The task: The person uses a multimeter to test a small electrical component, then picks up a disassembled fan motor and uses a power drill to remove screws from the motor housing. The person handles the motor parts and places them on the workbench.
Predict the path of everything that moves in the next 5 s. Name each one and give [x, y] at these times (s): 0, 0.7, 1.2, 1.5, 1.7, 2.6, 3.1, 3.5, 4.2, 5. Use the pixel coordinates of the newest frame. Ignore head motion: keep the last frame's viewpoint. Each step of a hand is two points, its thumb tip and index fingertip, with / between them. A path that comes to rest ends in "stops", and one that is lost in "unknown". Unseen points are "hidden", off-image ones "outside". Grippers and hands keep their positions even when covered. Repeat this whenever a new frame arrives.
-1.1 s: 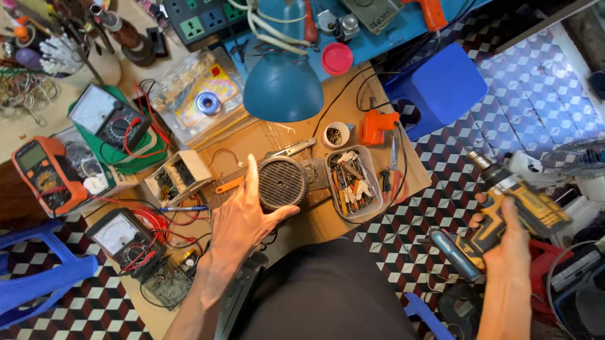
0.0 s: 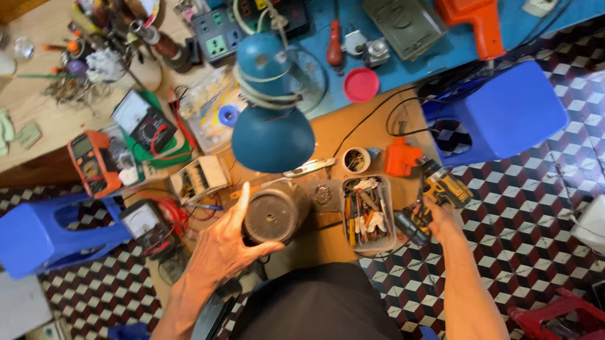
yellow and black cordless drill: [433, 200] [442, 187] stops
black vented motor cover: [276, 212] [271, 209] [276, 206] [285, 197] [311, 202] [360, 146] [375, 122] stops
grey fan stand with motor: [232, 288] [212, 297] [210, 275] [211, 273] [211, 271] [230, 262] [233, 254] [234, 257] [225, 260] [228, 260]
left hand: [281, 248]/[245, 179] [257, 241]/[226, 182] [242, 300]/[186, 238] [241, 297]/[185, 236] [241, 300]/[185, 238] [240, 304]/[183, 237] [239, 302]/[185, 235] [239, 304]/[185, 237] [239, 305]/[180, 240] [246, 308]/[185, 243]
right hand: [424, 190]/[426, 193] [266, 246]/[250, 190] [268, 237]/[262, 179] [273, 226]/[282, 162] [300, 239]/[323, 167] [346, 163]/[395, 127] [345, 133]/[393, 102] [350, 131]/[391, 94] [347, 162]/[359, 140] [289, 216]/[292, 207]

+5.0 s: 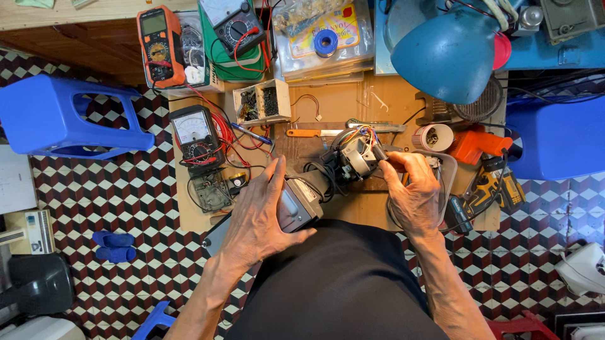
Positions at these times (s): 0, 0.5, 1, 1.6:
right hand: [383, 165]/[389, 156] [385, 163]/[392, 154] [389, 156]/[396, 148] [403, 167]/[405, 155]

